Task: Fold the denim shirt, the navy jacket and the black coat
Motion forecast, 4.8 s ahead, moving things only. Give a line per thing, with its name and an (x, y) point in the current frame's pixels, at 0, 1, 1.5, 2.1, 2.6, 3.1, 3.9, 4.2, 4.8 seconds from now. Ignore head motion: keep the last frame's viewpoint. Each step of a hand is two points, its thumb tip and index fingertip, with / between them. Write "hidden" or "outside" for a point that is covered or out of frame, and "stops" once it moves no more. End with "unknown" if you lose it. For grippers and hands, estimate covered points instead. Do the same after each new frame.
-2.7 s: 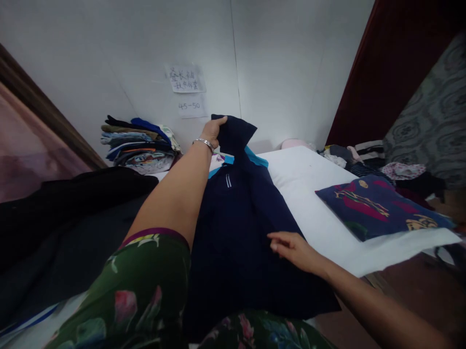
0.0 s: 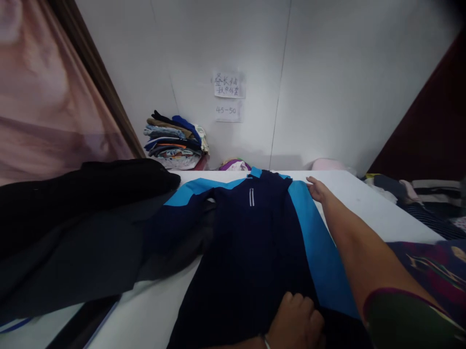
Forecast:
navy jacket with light blue panels: (264, 247) (265, 248) (273, 245) (270, 245) (273, 248) (277, 257) (264, 268) (261, 265) (259, 275)
left hand: (325, 339)/(333, 334) (307, 263)/(305, 270) (270, 211)/(270, 211) (262, 215)/(264, 213) (264, 214)/(265, 214) (279, 266)/(280, 249) (169, 256)/(169, 243) (163, 239)/(152, 233) (144, 198)/(147, 193)
right hand: (306, 179)/(304, 176) (304, 201)/(308, 195) (298, 211)/(299, 199) (293, 202)/(292, 189) (286, 227)/(285, 214) (295, 244)/(292, 229) (309, 306)/(301, 274) (310, 305)/(302, 275) (223, 277)/(220, 253)

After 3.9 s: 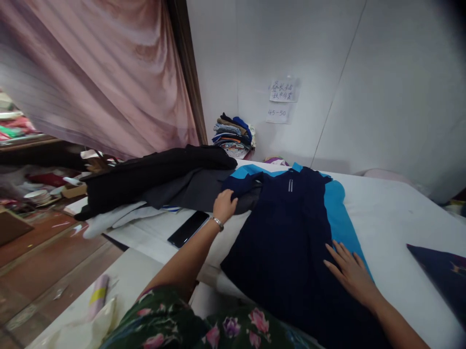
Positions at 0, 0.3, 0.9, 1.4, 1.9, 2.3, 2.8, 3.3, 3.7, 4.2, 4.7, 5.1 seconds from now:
navy jacket with light blue panels: (293, 233) (290, 232) (289, 230) (290, 229) (292, 231) (295, 226) (307, 230) (319, 237) (321, 236) (317, 239) (316, 235) (312, 237)
left hand: (236, 199)/(235, 193) (230, 192)/(224, 188) (230, 162)/(230, 161) (254, 161)/(260, 162) (247, 223)/(247, 215) (250, 230)/(251, 222) (272, 233)/(272, 219) (318, 245)/(312, 229) (327, 244)/(323, 238) (275, 191)/(284, 200) (280, 184)/(289, 191) (282, 170)/(291, 175)
right hand: (326, 264)/(324, 246) (327, 264)/(325, 246) (273, 207)/(270, 200) (259, 167)/(260, 167) (276, 135)/(272, 137) (312, 96)/(303, 101) (341, 90)/(330, 95) (358, 83)/(349, 88) (362, 93)/(355, 95) (330, 227)/(305, 209) (327, 278)/(298, 247) (319, 298)/(295, 261)

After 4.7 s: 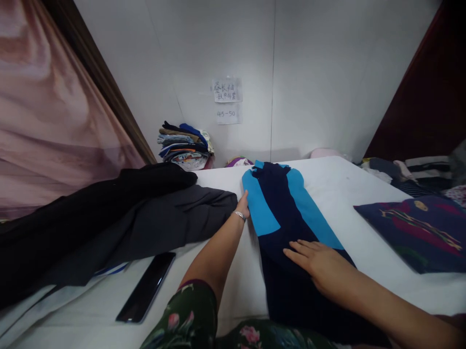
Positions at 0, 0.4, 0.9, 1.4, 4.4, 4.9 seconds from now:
navy jacket with light blue panels: (293, 225) (291, 225) (292, 223) hidden (286, 235) (286, 236)
left hand: (249, 189)/(259, 193) (247, 173)/(257, 175) (261, 172)/(261, 175) unknown
right hand: (315, 272)/(282, 252) (314, 295)/(283, 266) (287, 289)/(282, 277) (313, 253)/(305, 240) (393, 249)/(399, 248) unknown

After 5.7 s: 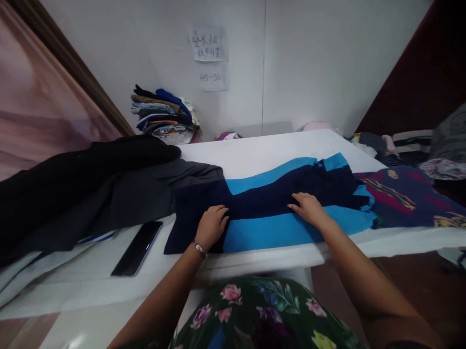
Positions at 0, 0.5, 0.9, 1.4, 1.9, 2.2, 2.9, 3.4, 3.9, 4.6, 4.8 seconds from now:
left hand: (226, 216)/(229, 212) (223, 209)/(224, 211) (234, 217)/(237, 213) (232, 218)/(232, 213) (229, 219)/(232, 221) (233, 236)/(237, 236) (227, 252)/(231, 241) (218, 237)/(214, 241) (223, 200)/(213, 204) (211, 198)/(205, 204) (212, 200)/(206, 206)
right hand: (290, 203)/(290, 197) (298, 209)/(291, 207) (298, 204)/(294, 196) (301, 201)/(295, 199) (304, 218)/(299, 207) (296, 211)/(284, 200) (299, 216)/(291, 215) (300, 209)/(291, 208) (293, 189)/(287, 187) (332, 191)/(334, 194) (321, 194)/(326, 195)

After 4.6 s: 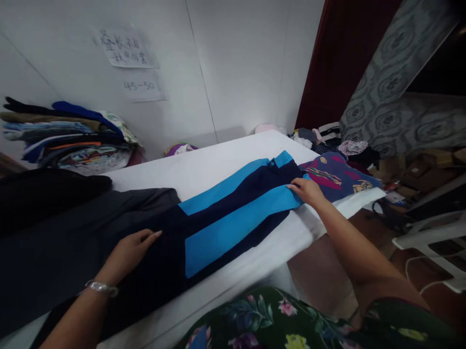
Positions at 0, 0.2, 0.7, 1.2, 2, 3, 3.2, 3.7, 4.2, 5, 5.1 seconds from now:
navy jacket with light blue panels: (222, 213) (223, 213) (228, 211) (229, 212) (235, 216) (233, 217) (232, 216) (233, 219) (234, 221) (230, 223) (230, 222)
left hand: (164, 233)/(159, 243) (167, 235)/(162, 244) (200, 267)/(202, 254) (205, 261)/(219, 252) (225, 255)/(227, 242) (224, 254)/(226, 238) (223, 254)/(226, 238) (225, 254)/(228, 239) (201, 259)/(202, 246) (170, 229)/(174, 224) (171, 229)/(175, 223)
right hand: (288, 187)/(289, 189) (281, 191)/(285, 191) (316, 201)/(316, 188) (318, 183)/(312, 184) (309, 196)/(308, 193) (275, 215)/(272, 203) (274, 213)/(272, 200) (264, 219)/(263, 203) (246, 239)/(243, 220) (260, 177)/(253, 168) (260, 170)/(252, 161)

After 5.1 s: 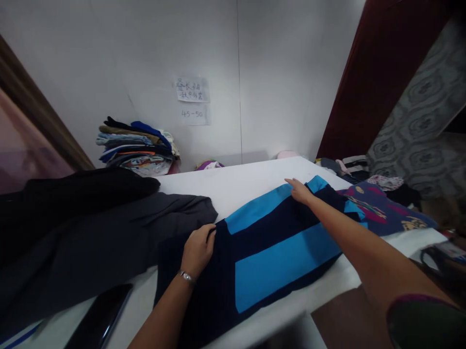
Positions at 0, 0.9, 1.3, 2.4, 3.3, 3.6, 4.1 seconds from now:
left hand: (214, 232)/(216, 227) (220, 243)/(221, 246) (216, 232)/(207, 240) (197, 228)/(194, 229) (227, 245)/(226, 241) (225, 242)/(224, 240) (218, 237)/(217, 230)
right hand: (293, 190)/(284, 180) (308, 198)/(301, 196) (295, 193)/(296, 194) (283, 188)/(284, 187) (286, 198)/(289, 200) (291, 210)/(295, 211) (289, 192)/(292, 189)

